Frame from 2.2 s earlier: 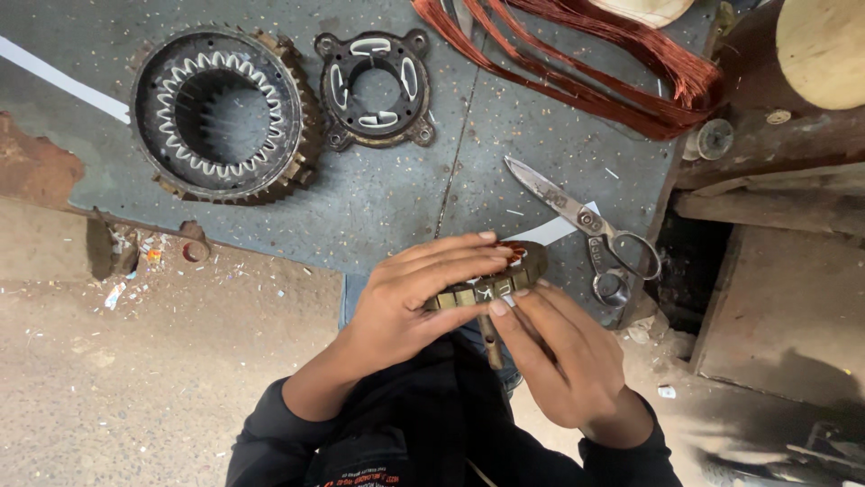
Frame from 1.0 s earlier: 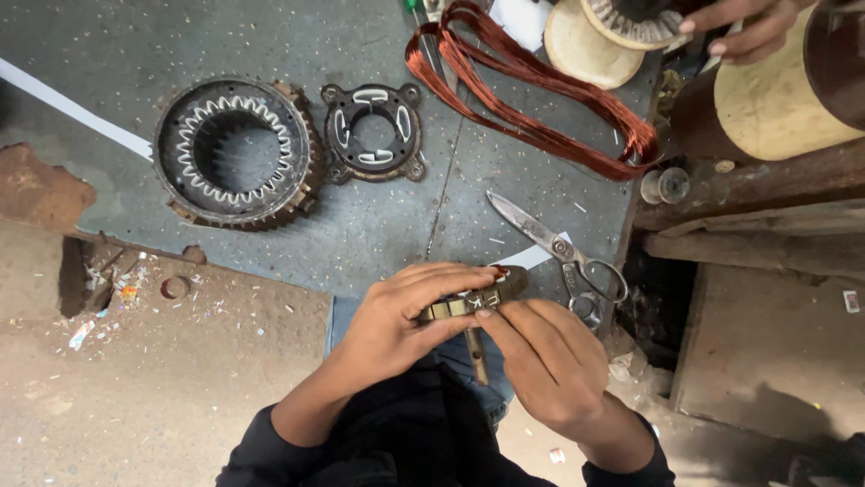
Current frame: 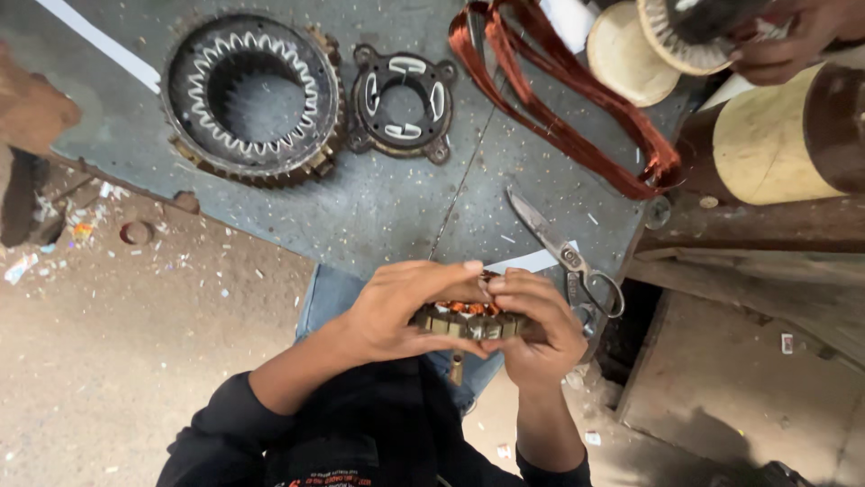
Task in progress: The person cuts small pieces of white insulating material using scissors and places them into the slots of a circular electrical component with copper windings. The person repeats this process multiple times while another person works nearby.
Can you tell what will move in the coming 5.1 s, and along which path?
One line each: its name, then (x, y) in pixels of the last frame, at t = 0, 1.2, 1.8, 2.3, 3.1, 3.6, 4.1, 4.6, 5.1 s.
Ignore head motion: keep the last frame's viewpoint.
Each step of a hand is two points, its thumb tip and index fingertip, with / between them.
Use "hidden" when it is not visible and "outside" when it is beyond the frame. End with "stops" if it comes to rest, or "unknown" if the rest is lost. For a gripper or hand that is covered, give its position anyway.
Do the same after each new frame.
round copper-wound stator with shaft: (468, 315) (472, 291) (473, 294) (471, 321) (435, 213) (428, 211) stops
large metal scissors: (569, 256) (569, 256) (569, 256) (569, 256) (569, 256) (570, 256) (660, 350) (494, 365) (493, 354)
short white paper strip: (530, 261) (530, 261) (530, 261) (530, 261) (530, 261) (530, 261) (550, 281) (537, 296) (523, 287)
left hand: (480, 354)/(479, 261) (484, 331)/(477, 241) (482, 331)/(473, 251) (471, 353)/(465, 307) (430, 201)/(404, 150) (449, 302)/(473, 305) (485, 317)/(502, 293) (495, 301)/(499, 280) (491, 297)/(493, 273)
right hand: (483, 329)/(503, 296) (493, 297)/(506, 311) (496, 306)/(532, 278) (465, 345)/(509, 330) (586, 314)/(587, 294) (585, 317)/(590, 274) (610, 354)/(671, 338) (468, 430)/(491, 354) (457, 398)/(491, 338)

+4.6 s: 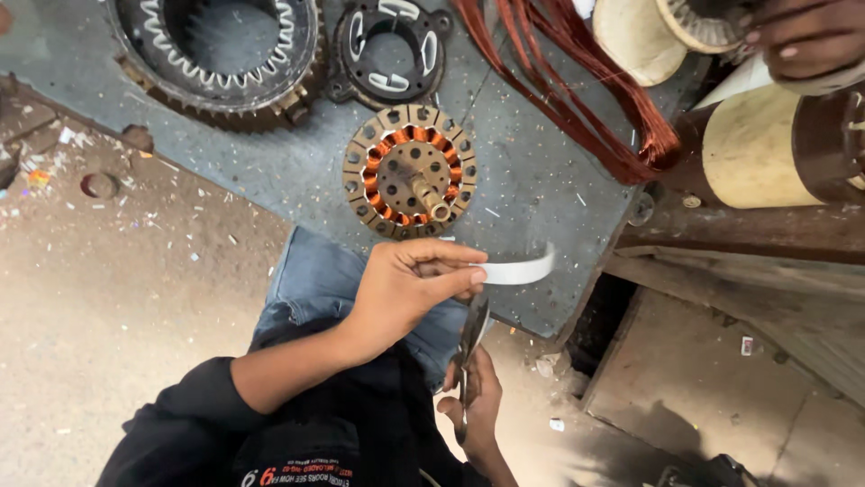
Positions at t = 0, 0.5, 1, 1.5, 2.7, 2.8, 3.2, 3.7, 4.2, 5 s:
large metal scissors: (468, 345) (467, 334) (568, 295) (545, 232) stops
short white paper strip: (518, 272) (511, 260) (532, 226) stops
small white paper piece: hidden hidden (482, 297) (475, 305) (510, 310) (509, 312) (474, 242) hidden hidden hidden
left hand: (473, 276)/(480, 255) (470, 272)/(473, 248) (471, 299)/(484, 285) (462, 306)/(471, 290) (442, 211)/(449, 172) (432, 209)/(444, 171) (436, 227)/(447, 187) (441, 228)/(447, 187) (442, 227)/(448, 186) (438, 225)/(435, 183)
right hand: (436, 408)/(465, 334) (428, 376)/(466, 318) (519, 331)/(582, 284) (490, 319)/(497, 296) (518, 302)/(521, 300) (517, 303)/(522, 298) (489, 248)/(485, 237) (475, 216)/(472, 195) (477, 216)/(472, 195) (508, 246)/(511, 225)

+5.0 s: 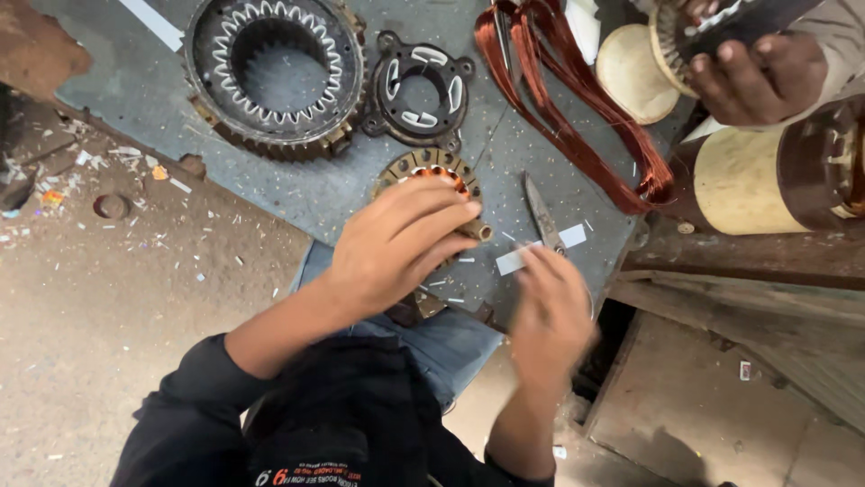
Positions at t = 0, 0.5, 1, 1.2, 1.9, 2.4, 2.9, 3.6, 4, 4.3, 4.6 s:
large metal scissors: (554, 246) (554, 246) (554, 246) (554, 246) (618, 306) (487, 384) (477, 366) (497, 350) (560, 289) (558, 256) (558, 256)
short white paper strip: (538, 250) (538, 250) (538, 250) (538, 250) (541, 261) (554, 289) (536, 300) (534, 265) stops
small white paper piece: hidden hidden hidden hidden hidden hidden hidden (487, 286) (490, 323) (483, 329) (496, 340)
left hand: (465, 246)/(465, 209) (459, 324)/(451, 296) (488, 335)/(491, 302) (494, 348)/(518, 281) (454, 321)/(495, 286) (475, 287)/(486, 269) (479, 301)/(485, 275) (489, 295)/(487, 272) (484, 327)/(494, 312) (470, 331)/(476, 319) (477, 348)/(482, 339)

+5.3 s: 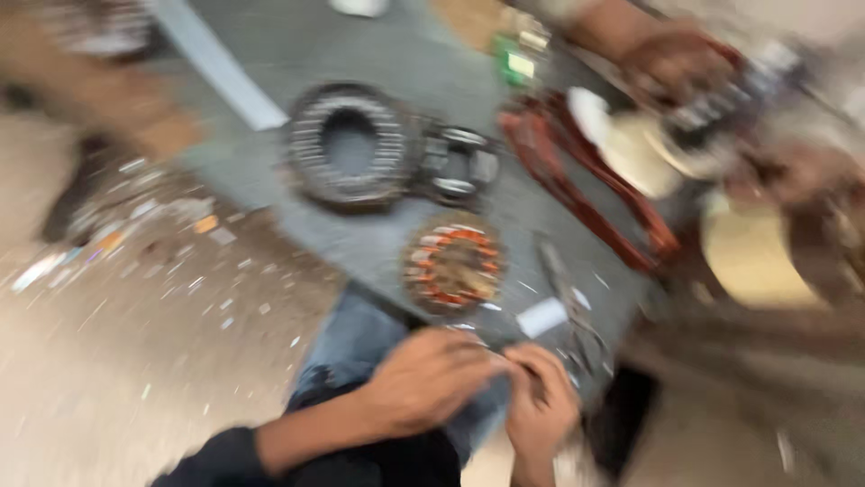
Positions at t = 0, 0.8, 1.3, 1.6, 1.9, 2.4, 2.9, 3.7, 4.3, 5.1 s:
round copper-wound stator with shaft: (453, 264) (455, 262) (456, 260) (456, 259) (456, 259) (457, 258) (461, 281) (455, 276) (448, 249) (435, 235)
small white paper piece: (499, 360) (487, 297) hidden hidden hidden hidden hidden hidden hidden hidden
left hand: (477, 390)/(494, 365) (467, 334)/(459, 286) (467, 329)/(466, 283) (463, 325)/(467, 282) (465, 322)/(466, 285) (468, 311)/(463, 265) (449, 250)/(462, 248) (414, 248)/(426, 236) (414, 274)/(418, 250) (392, 279)/(392, 243)
right hand: (512, 361)/(514, 356) (500, 304)/(501, 292) (490, 305)/(492, 289) (483, 307)/(490, 295) (492, 305)/(496, 294) (493, 315)/(488, 289) (490, 328)/(534, 302) (477, 287)/(508, 254) (406, 285)/(495, 213) (402, 274)/(500, 206)

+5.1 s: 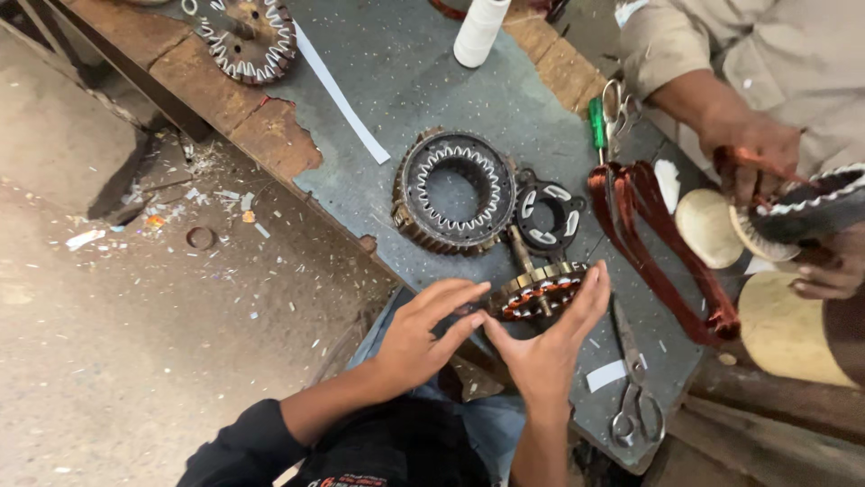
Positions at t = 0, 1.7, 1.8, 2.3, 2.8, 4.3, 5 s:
large translucent plastic jar: hidden outside outside (342, 124) (358, 178) (367, 87) (378, 64)
bunch of white paper pieces: hidden hidden hidden hidden hidden (617, 173) (590, 320)
left hand: (478, 321)/(484, 287) outside (264, 56)/outside (362, 301)/(402, 254) (341, 341)/(389, 281) (333, 226)/(336, 131) (385, 93)/(372, 77)
right hand: (480, 315)/(597, 271) (590, 376)/(673, 337) (636, 376)/(702, 347) (424, 210)/(396, 179) (351, 205)/(343, 192) (641, 197)/(627, 172) (600, 338)/(604, 315)

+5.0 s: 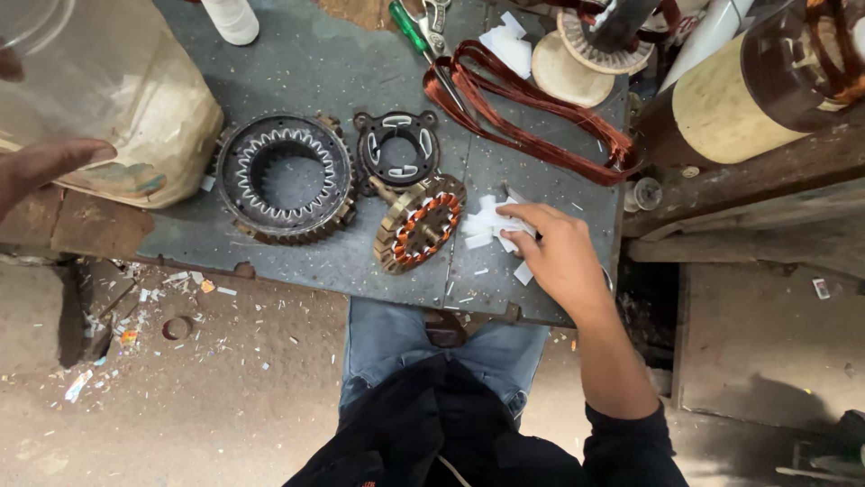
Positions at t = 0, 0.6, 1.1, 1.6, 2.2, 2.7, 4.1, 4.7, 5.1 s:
large metal scissors: (547, 233) (547, 233) (547, 233) (547, 233) (547, 233) (560, 242) (523, 320) stops
large translucent plastic jar: (115, 101) (57, 112) (57, 112) (57, 112) (57, 112) (57, 112) hidden hidden hidden
bunch of white paper pieces: (492, 223) (473, 225) (478, 230) stops
small white paper piece: hidden hidden hidden hidden (488, 284) (486, 279) (517, 285) stops
left hand: (156, 124)/(153, 111) (118, 145)/outside (464, 340)/(439, 289) (478, 314)/(473, 280) (480, 288)/(477, 274) (479, 289)/(480, 271) (518, 291)/(525, 260) stops
right hand: (510, 233)/(505, 211) (504, 219)/(493, 203) (514, 221)/(521, 201) (509, 237)/(510, 223) (517, 288)/(516, 270) (584, 294)/(586, 256) (489, 354)/(507, 299) (493, 371)/(510, 294) (488, 350)/(509, 294)

